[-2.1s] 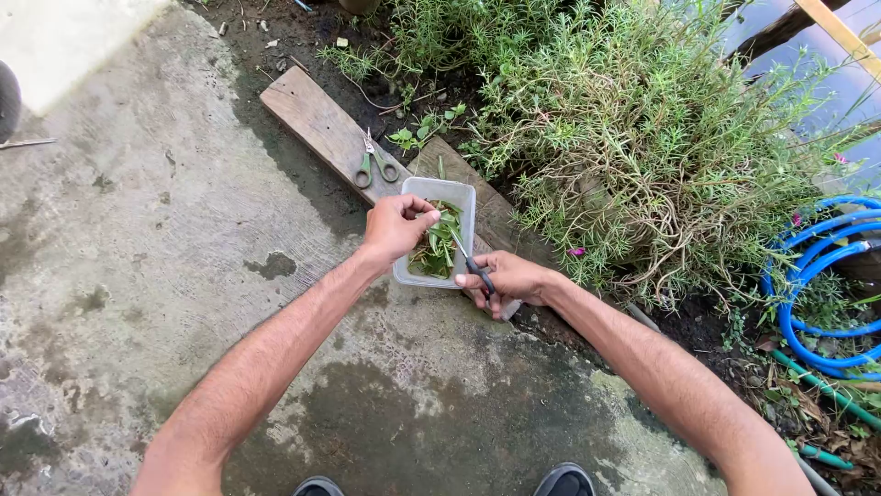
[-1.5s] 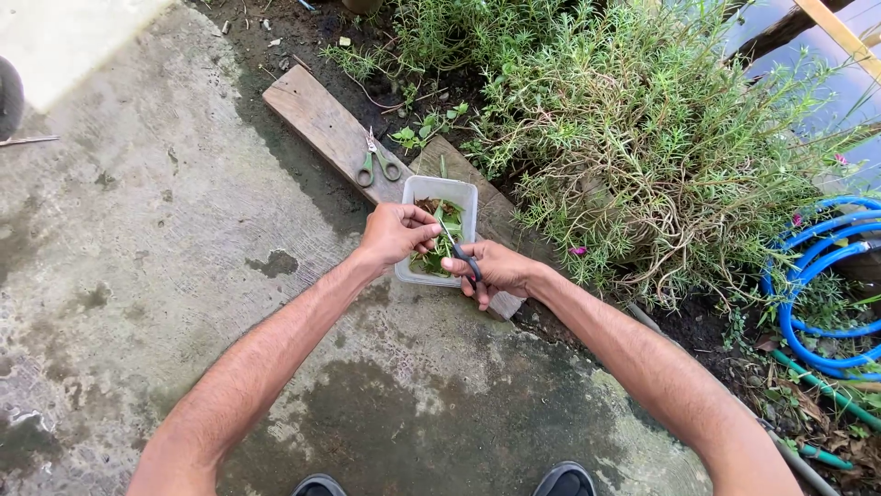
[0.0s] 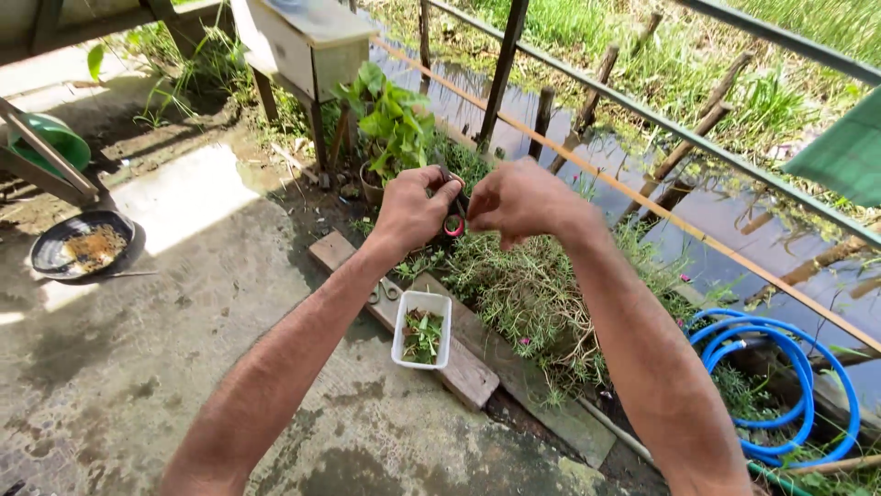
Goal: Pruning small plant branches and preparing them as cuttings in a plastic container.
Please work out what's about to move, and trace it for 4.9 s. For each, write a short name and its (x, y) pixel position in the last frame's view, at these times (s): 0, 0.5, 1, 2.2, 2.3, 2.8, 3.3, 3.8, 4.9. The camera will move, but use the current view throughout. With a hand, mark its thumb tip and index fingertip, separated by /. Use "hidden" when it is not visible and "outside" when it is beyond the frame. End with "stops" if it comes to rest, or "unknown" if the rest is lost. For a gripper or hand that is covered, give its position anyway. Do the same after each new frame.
black scissors with pink-lined handles: (454, 207) (481, 158) (469, 205) (449, 219) (447, 219) (441, 221) (448, 203) (443, 185) (530, 210)
left hand: (456, 184)/(451, 184) (483, 195)/(476, 192) (446, 218)/(441, 197) (416, 152)/(420, 153) (444, 191)/(437, 170) (443, 192)/(436, 197) (401, 169)/(410, 184) (432, 210)/(432, 205) (479, 224)/(473, 224)
right hand: (473, 229)/(473, 224) (499, 185)/(492, 180) (498, 229)/(493, 217) (479, 241)/(475, 227) (477, 241)/(473, 226) (469, 249)/(465, 235) (469, 226)/(467, 219) (455, 210)/(454, 208) (533, 239)/(518, 208)

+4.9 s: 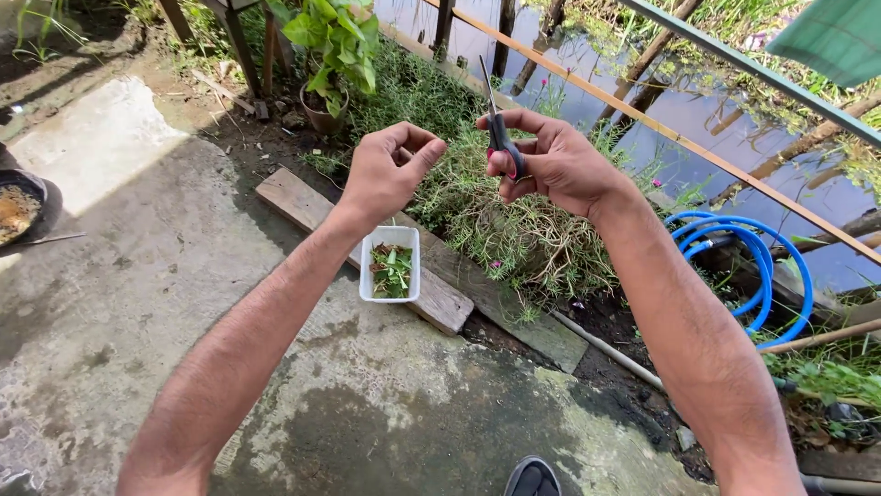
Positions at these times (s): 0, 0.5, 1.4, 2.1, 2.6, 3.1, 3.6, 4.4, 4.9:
black scissors with pink-lined handles: (496, 124) (520, 176) (507, 190) (495, 202) (489, 162) (468, 151) (467, 146) (422, 264) (420, 278)
thin curly plant stem: hidden hidden hidden hidden (418, 150) (395, 155) (404, 169) (390, 206) (399, 262)
left hand: (441, 146)/(435, 147) (440, 206)/(435, 209) (463, 263)/(452, 266) (429, 216)/(421, 215) (410, 158)/(403, 153) (380, 163)/(373, 159) (404, 191)/(401, 195) (391, 229)/(392, 229) (397, 266)/(392, 266)
right hand: (500, 156)/(482, 124) (518, 196)/(507, 191) (507, 204)/(497, 200) (497, 222)/(488, 216) (473, 177)/(475, 163) (435, 175)/(442, 162) (427, 164)/(438, 155) (415, 285)/(420, 285) (416, 298)/(426, 302)

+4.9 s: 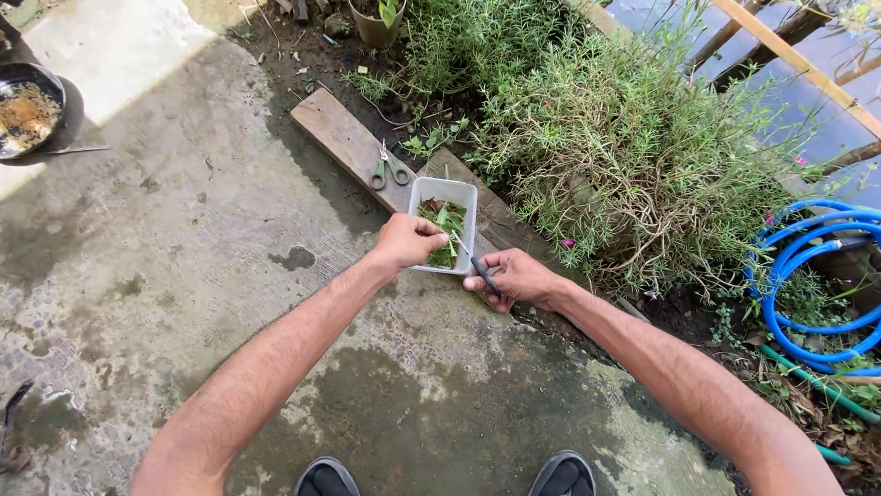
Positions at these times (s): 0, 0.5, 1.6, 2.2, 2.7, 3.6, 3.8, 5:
black scissors with pink-lined handles: (474, 260) (475, 257) (466, 247) (463, 247) (471, 256) (486, 247) (490, 251) (601, 186)
left hand: (446, 239)/(440, 237) (436, 239)/(436, 234) (432, 238)/(431, 233) (439, 235)/(436, 232) (443, 229)/(437, 216) (452, 198)/(431, 171) (455, 184)/(426, 152) (428, 84)/(441, 114)
right hand: (467, 284)/(477, 288) (469, 268)/(473, 283) (460, 260)/(468, 273) (452, 262)/(461, 272) (467, 273)/(472, 282) (477, 266)/(483, 276) (479, 272)/(488, 279) (581, 233)/(569, 202)

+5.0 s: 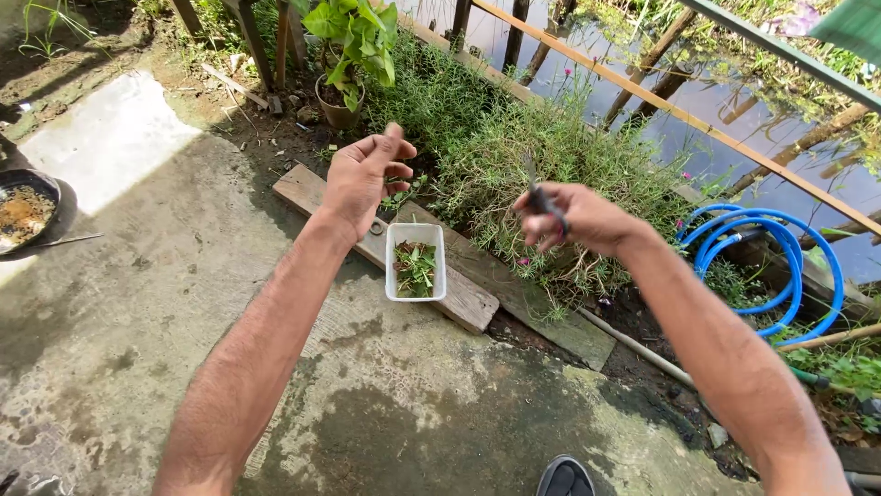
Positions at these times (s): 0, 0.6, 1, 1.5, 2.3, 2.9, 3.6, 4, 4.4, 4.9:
black scissors with pink-lined handles: (535, 192) (576, 170) (554, 165) (567, 168) (572, 158) (544, 180) (585, 175) (608, 176) (599, 184) (609, 164)
thin brownish plant stem: hidden hidden hidden hidden (538, 173) (530, 189) (559, 186) (599, 180) hidden hidden
left hand: (391, 128)/(404, 150) (492, 162)/(499, 174) (510, 187)/(513, 186) (517, 180)/(519, 174) (519, 177)/(520, 165) (520, 184)/(521, 174) (553, 178)/(551, 168) (598, 173)/(601, 164) (603, 177)/(603, 167) (512, 196)/(514, 188)
right hand: (527, 228)/(516, 210) (563, 188)/(555, 177) (544, 183)/(538, 175) (560, 182)/(552, 175) (556, 174)/(558, 156) (547, 200)/(546, 185) (575, 198)/(577, 187) (594, 195)/(602, 185) (582, 208)/(594, 191) (592, 178)/(602, 174)

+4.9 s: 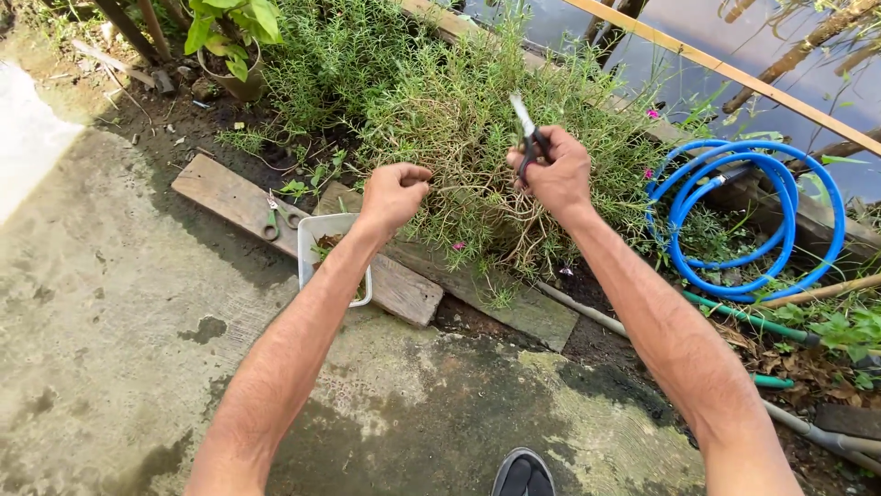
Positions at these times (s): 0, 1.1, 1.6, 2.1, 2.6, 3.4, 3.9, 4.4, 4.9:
black scissors with pink-lined handles: (530, 134) (471, 234) (462, 260) (384, 120) (293, 166) (347, 139) (350, 149) (374, 241) (355, 270)
thin brownish plant stem: hidden (446, 213) (421, 211) (330, 187) (272, 225) (304, 227) (320, 211) (311, 215) (345, 248)
left hand: (423, 185)/(427, 173) (422, 223)/(426, 226) (399, 212)/(404, 212) (305, 219)/(314, 209) (263, 255)/(272, 240) (294, 269)/(299, 267) (315, 239)/(325, 214) (297, 223)/(303, 224) (333, 252)/(335, 258)
right hand: (510, 155)/(524, 147) (457, 244)/(464, 265) (458, 283)/(465, 273) (358, 179)/(363, 147) (276, 231)/(283, 194) (323, 200)/(331, 164) (333, 208)/(337, 172) (355, 266)/(365, 259) (341, 287)/(360, 296)

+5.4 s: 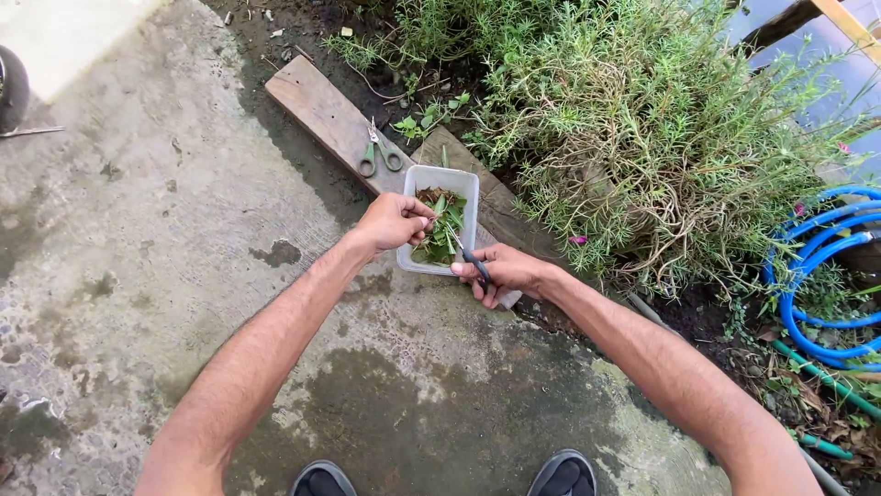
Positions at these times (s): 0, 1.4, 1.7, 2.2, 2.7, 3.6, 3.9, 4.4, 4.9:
black scissors with pink-lined handles: (464, 252) (467, 236) (487, 239) (472, 242) (510, 241) (491, 191) (497, 201) (515, 164) (496, 152)
left hand: (430, 220)/(435, 219) (439, 204)/(442, 195) (441, 208)/(441, 203) (437, 215)/(438, 208) (452, 215)/(454, 202) (487, 175)/(487, 183) (501, 191)/(492, 197) (482, 222)/(486, 221) (489, 208)/(491, 215)
right hand: (455, 266)/(466, 283) (471, 272)/(501, 242) (488, 283)/(526, 243) (484, 268)/(495, 229) (511, 274)/(536, 251) (551, 237)/(511, 210) (530, 235)/(511, 216) (537, 214)/(535, 203) (516, 205)/(511, 193)

